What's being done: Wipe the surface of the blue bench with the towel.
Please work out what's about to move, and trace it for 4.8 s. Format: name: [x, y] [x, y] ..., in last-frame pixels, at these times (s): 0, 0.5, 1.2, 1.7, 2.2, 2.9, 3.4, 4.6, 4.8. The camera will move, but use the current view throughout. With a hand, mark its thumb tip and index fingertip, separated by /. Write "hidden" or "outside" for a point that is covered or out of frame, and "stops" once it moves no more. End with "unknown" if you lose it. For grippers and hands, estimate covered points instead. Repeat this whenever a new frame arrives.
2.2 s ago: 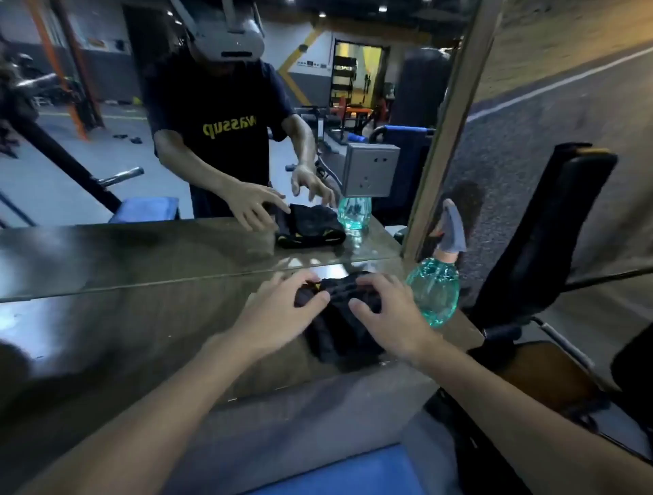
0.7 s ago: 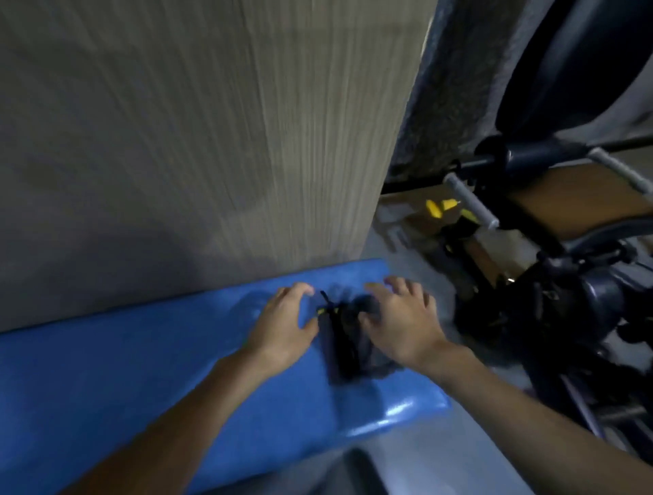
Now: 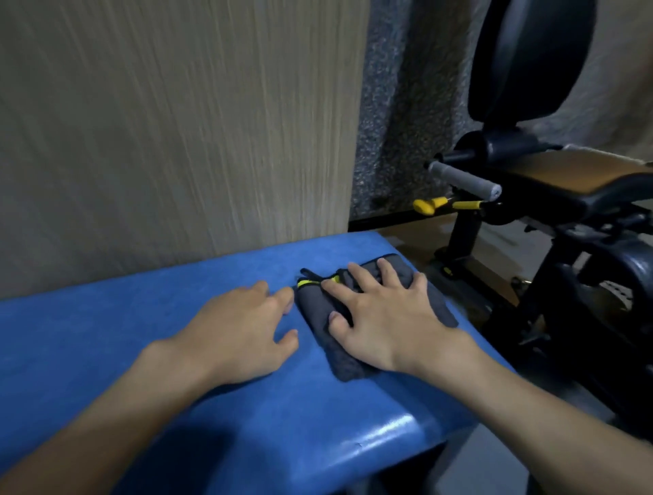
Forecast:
dark gray folded towel: [371, 315] [413, 339] [395, 301] [368, 257] [436, 367] [347, 249] [404, 338] [345, 282] [372, 350]
left hand: [302, 329]/[288, 311] [314, 347]/[303, 304] [324, 350]/[310, 297] [323, 355]/[309, 295] [311, 363]/[295, 303] [299, 370]/[291, 297] [302, 369]/[290, 303] [290, 377]/[276, 303] [294, 366]/[274, 306]
right hand: [330, 310]/[323, 274] [372, 325]/[370, 288] [363, 297]/[366, 263] [350, 256]/[352, 233] [404, 376]/[397, 307] [326, 245]/[333, 226] [375, 341]/[367, 296] [324, 287]/[320, 260] [352, 363]/[339, 310]

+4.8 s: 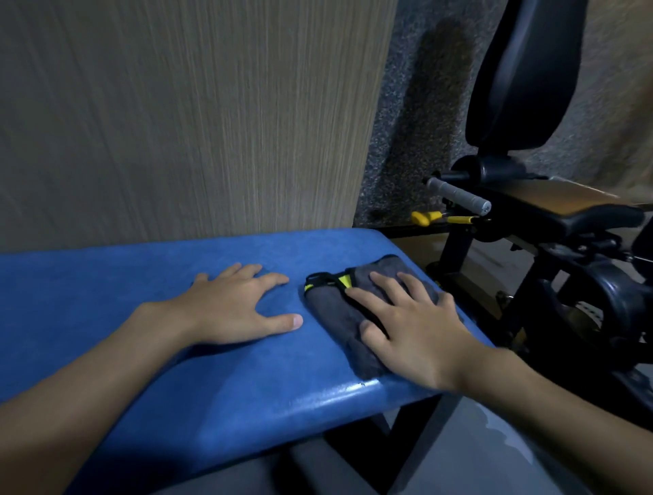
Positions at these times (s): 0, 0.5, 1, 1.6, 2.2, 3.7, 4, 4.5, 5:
dark gray folded towel: [375, 312] [352, 273] [328, 252] [372, 335] [311, 242] [310, 267] [299, 243] [322, 329] [315, 328]
left hand: [307, 320]/[288, 277] [295, 329]/[271, 282] [293, 329]/[270, 282] [263, 353]/[247, 291] [268, 359]/[248, 294] [362, 270]/[335, 245] [343, 239]/[321, 226] [393, 339]/[359, 296] [382, 327]/[348, 284]
right hand: [359, 318]/[347, 280] [329, 277]/[325, 250] [311, 256]/[311, 236] [337, 341]/[328, 294] [287, 242]/[293, 225] [397, 290]/[374, 272] [398, 291]/[373, 272] [399, 287]/[387, 259] [379, 283]/[368, 268]

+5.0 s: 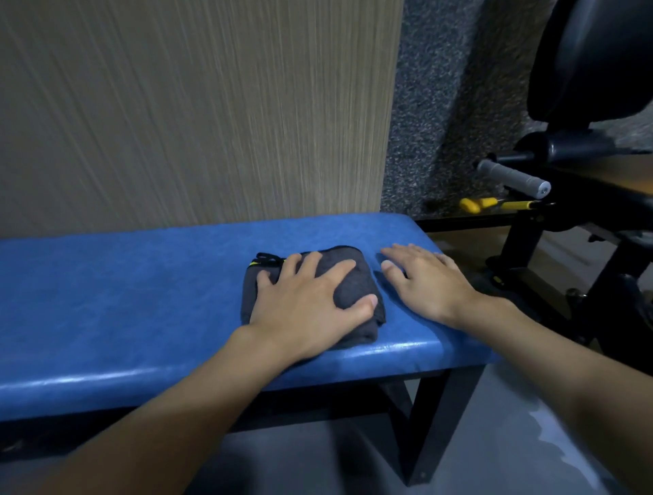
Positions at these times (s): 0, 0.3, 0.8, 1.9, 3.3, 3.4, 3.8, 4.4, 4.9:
dark gray folded towel: [312, 297] [311, 241] [310, 237] [295, 253] [283, 268] [288, 247] [292, 231] [256, 318] [272, 259]
left hand: [371, 298]/[351, 260] [355, 236]/[339, 218] [351, 237]/[338, 223] [342, 250]/[327, 229] [332, 266]/[321, 240] [332, 244]/[320, 225] [332, 231]/[321, 214] [314, 322]/[300, 272] [316, 255]/[307, 234]
right hand: [383, 261]/[378, 248] [377, 266]/[374, 251] [377, 265]/[374, 250] [362, 264]/[362, 251] [345, 259]/[345, 245] [347, 259]/[346, 242] [347, 259]/[347, 241] [346, 261]/[349, 246] [335, 249]/[335, 245]

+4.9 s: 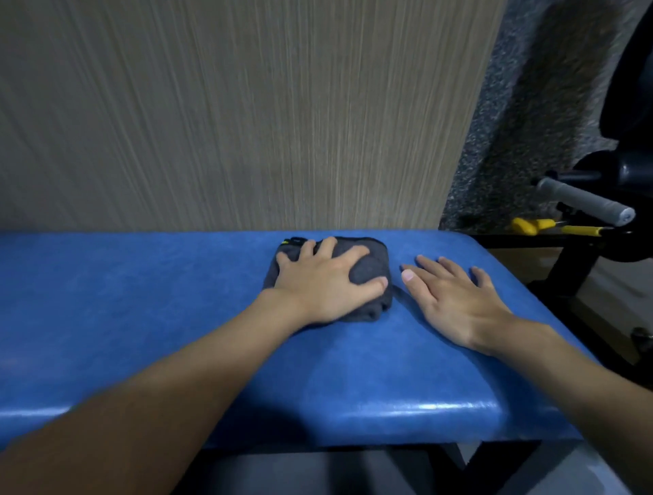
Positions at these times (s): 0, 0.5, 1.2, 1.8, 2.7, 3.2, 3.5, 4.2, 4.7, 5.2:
dark gray folded towel: [330, 278] [334, 247] [322, 351] [322, 243] [296, 357] [308, 251] [308, 246] [289, 358] [300, 267] [298, 258]
left hand: [385, 279]/[367, 251] [381, 251]/[359, 227] [401, 359]/[374, 297] [369, 239]/[351, 222] [383, 362]/[360, 296] [358, 250]/[344, 229] [354, 246]/[342, 228] [368, 375]/[354, 302] [354, 268]/[340, 241] [345, 263]/[336, 239]
right hand: [406, 274]/[398, 266] [408, 271]/[398, 263] [399, 256]/[395, 256] [392, 277]/[390, 257] [384, 266]/[383, 252] [381, 278]/[381, 257] [381, 278]/[380, 257] [382, 279]/[383, 262] [369, 277]/[372, 257] [369, 278]/[370, 257]

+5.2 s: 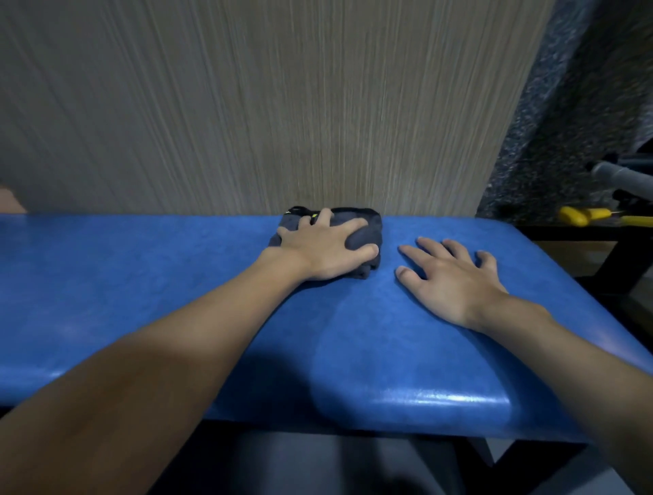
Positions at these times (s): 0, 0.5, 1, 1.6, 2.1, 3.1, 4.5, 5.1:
dark gray folded towel: [326, 243] [297, 344] [310, 268] [312, 243] [284, 346] [313, 227] [300, 238] [289, 257]
left hand: [375, 248]/[365, 225] [379, 360]/[363, 287] [367, 268]/[352, 234] [358, 245]/[349, 223] [357, 360]/[345, 287] [357, 227]/[346, 210] [345, 234]/[336, 214] [340, 258]/[331, 236]
right hand: [399, 264]/[400, 243] [402, 264]/[404, 255] [386, 269]/[391, 247] [386, 268]/[389, 247] [394, 269]/[396, 266] [380, 276]/[380, 253] [361, 264]/[367, 245] [359, 264]/[367, 244]

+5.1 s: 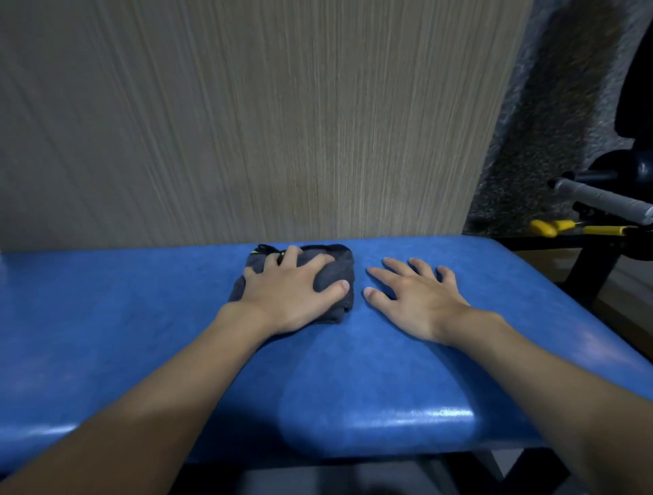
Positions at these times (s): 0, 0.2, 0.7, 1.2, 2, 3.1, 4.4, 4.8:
dark gray folded towel: [294, 284] [285, 327] [270, 363] [291, 253] [254, 380] [276, 259] [267, 264] [263, 268]
left hand: [346, 282]/[333, 261] [345, 328]/[332, 292] [340, 362]/[328, 308] [333, 245]/[319, 235] [327, 374]/[310, 320] [317, 250]/[306, 242] [311, 258]/[300, 242] [308, 265]/[300, 249]
right hand: [365, 287]/[368, 266] [366, 287]/[368, 268] [354, 293]/[355, 275] [355, 293]/[354, 273] [354, 294]/[356, 278] [338, 298]/[338, 276] [329, 298]/[329, 275] [329, 299]/[330, 274]

